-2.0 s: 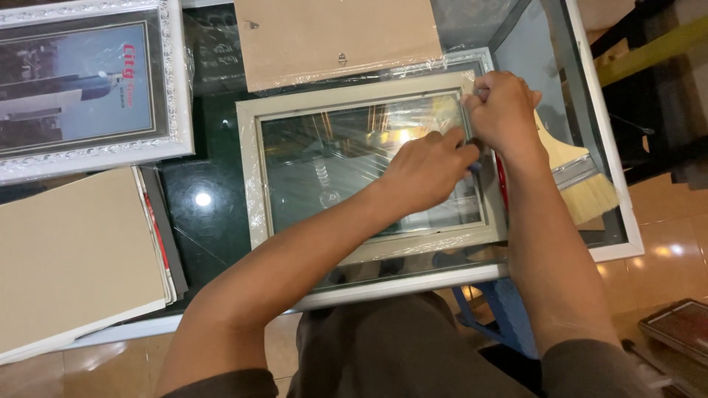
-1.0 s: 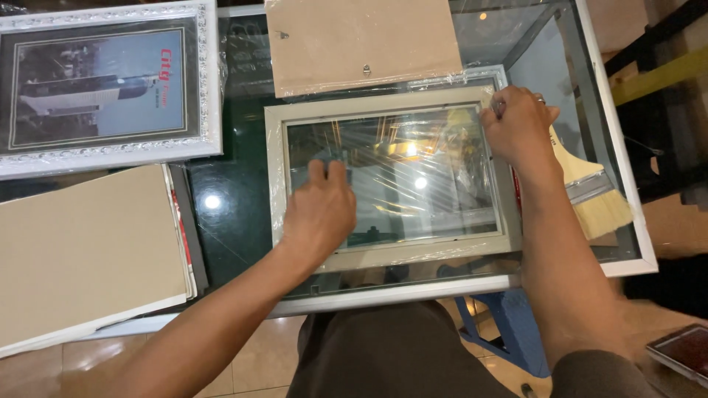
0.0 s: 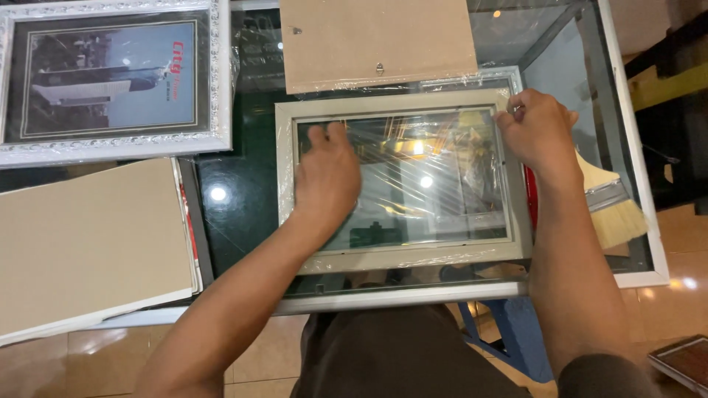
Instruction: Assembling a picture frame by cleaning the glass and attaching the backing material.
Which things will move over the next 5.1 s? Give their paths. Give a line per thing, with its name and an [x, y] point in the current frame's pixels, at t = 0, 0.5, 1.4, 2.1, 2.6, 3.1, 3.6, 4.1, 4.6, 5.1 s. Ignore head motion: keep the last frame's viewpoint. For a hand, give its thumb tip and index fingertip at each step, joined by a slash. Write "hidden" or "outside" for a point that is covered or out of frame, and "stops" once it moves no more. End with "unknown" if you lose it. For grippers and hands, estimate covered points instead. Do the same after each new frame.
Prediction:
blue denim cloth: [436, 179] [434, 169] [413, 155] [588, 14] [561, 47] stops
wide paintbrush with orange-tipped handle: [601, 186] [601, 186] [601, 186] [601, 186] [593, 175] [478, 157] [341, 135] [424, 185] [390, 206] [318, 217]
left hand: [341, 150]/[334, 142] [489, 135]/[485, 124] [463, 126]/[455, 111] [358, 133]/[324, 81] [339, 265]/[286, 197] [351, 278]/[277, 203] [354, 279]/[285, 203] [353, 277]/[283, 203] stops
right hand: [498, 118]/[510, 111] [498, 113]/[505, 109] [502, 106]/[505, 111] [583, 25]/outside [564, 162]/[585, 139] unknown

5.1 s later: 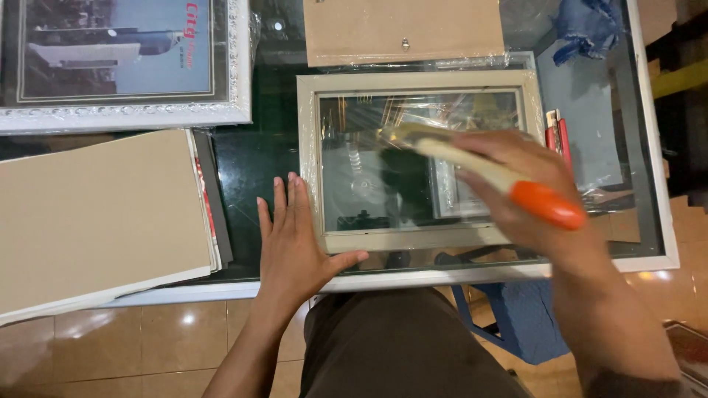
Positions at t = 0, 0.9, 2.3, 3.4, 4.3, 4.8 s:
wide paintbrush with orange-tipped handle: [465, 160] [394, 119] [576, 204] [635, 194] [652, 156] [466, 183]
right hand: [464, 170]/[465, 142] [398, 133]/[397, 111] [535, 204]/[527, 186] [568, 180]/[569, 155] [576, 150]/[583, 128] [426, 184]/[422, 159]

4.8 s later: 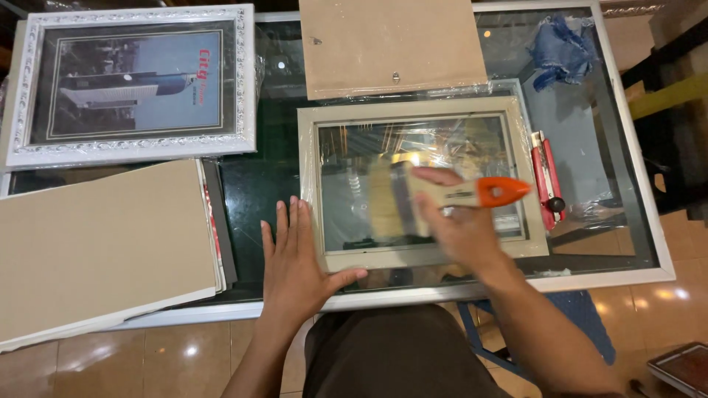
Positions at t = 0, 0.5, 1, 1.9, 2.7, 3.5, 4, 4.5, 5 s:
wide paintbrush with orange-tipped handle: [434, 197] [493, 138] [547, 112] [462, 142] [388, 196] [388, 208] [559, 178] [506, 159] [384, 130]
right hand: [416, 201]/[411, 179] [470, 141]/[471, 118] [525, 112]/[524, 90] [461, 159]/[455, 142] [389, 213]/[373, 200] [381, 212]/[376, 183] [530, 187]/[526, 165] [485, 162]/[477, 141] [381, 134]/[372, 111]

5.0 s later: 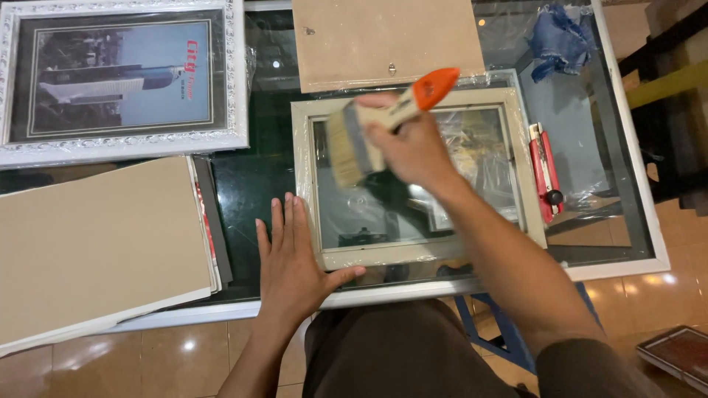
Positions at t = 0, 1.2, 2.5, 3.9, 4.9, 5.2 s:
wide paintbrush with orange-tipped handle: [382, 124] [438, 192] [471, 194] [579, 129] [385, 205] [342, 143]
left hand: [364, 272]/[292, 200] [367, 276]/[290, 200] [322, 242]/[298, 197] [308, 212]/[288, 176] [308, 211]/[290, 174] [314, 214]/[294, 174]
right hand: [378, 129]/[369, 104] [446, 199]/[432, 188] [456, 193]/[462, 176] [566, 123]/[571, 106] [370, 219]/[361, 197] [367, 156]/[337, 140]

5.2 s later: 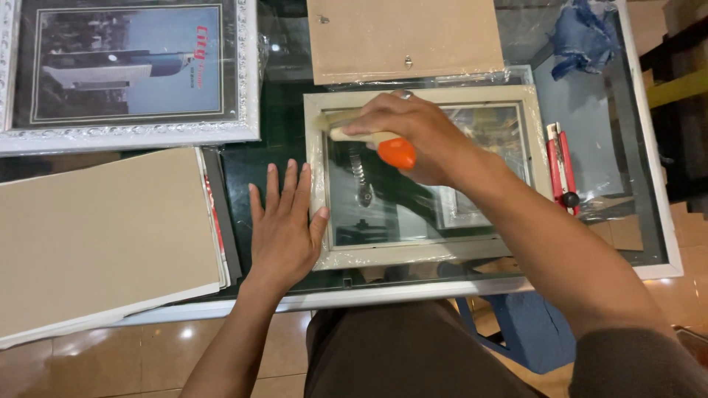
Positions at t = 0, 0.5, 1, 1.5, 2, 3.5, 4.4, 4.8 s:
wide paintbrush with orange-tipped handle: [360, 135] [578, 79] [581, 231] [463, 199] [645, 167] [648, 172] stops
tulip print insert sheet with brown back: [102, 238] [102, 238] [102, 238] [102, 238] [102, 238] [69, 246] [486, 185] [434, 178]
left hand: [326, 207]/[306, 166] [326, 208]/[309, 166] [325, 208]/[306, 167] [326, 205]/[310, 164] [328, 206]/[310, 165] [24, 174]/[17, 166] [330, 190]/[347, 189] [347, 180]/[321, 122]
right hand: [382, 149]/[353, 132] [555, 91]/[564, 68] [572, 233]/[569, 210] [462, 213]/[441, 201] [648, 159]/[646, 149] [486, 221]/[510, 155] [576, 181]/[589, 162] [519, 187]/[564, 131]

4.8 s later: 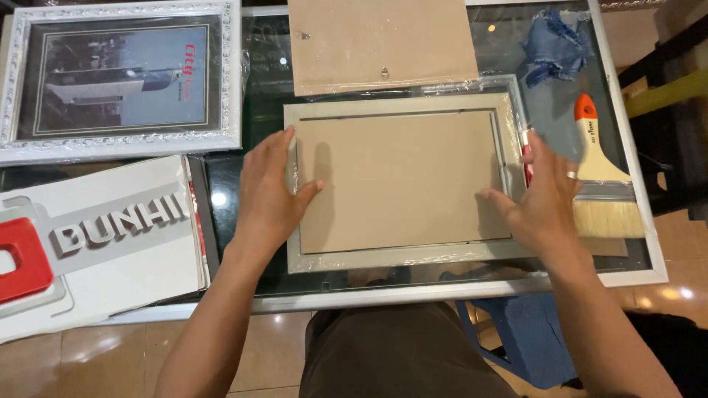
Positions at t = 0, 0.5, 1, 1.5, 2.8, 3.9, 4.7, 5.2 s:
clear plastic wrap film: [388, 87] [388, 87] [388, 87] [387, 94] [364, 75] [416, 53] [406, 170] [400, 169]
left hand: [317, 184]/[289, 129] [384, 188]/[370, 134] [392, 195]/[356, 130] [319, 91]/[293, 93] [362, 117]/[357, 101] [335, 66]/[325, 60] [316, 229]/[328, 218] [400, 265]/[404, 215]
right hand: [488, 189]/[527, 134] [415, 187]/[426, 133] [420, 194]/[449, 135] [460, 78]/[483, 80] [380, 60]/[371, 7] [530, 34]/[525, 35] [518, 207]/[488, 196] [443, 264]/[430, 221]

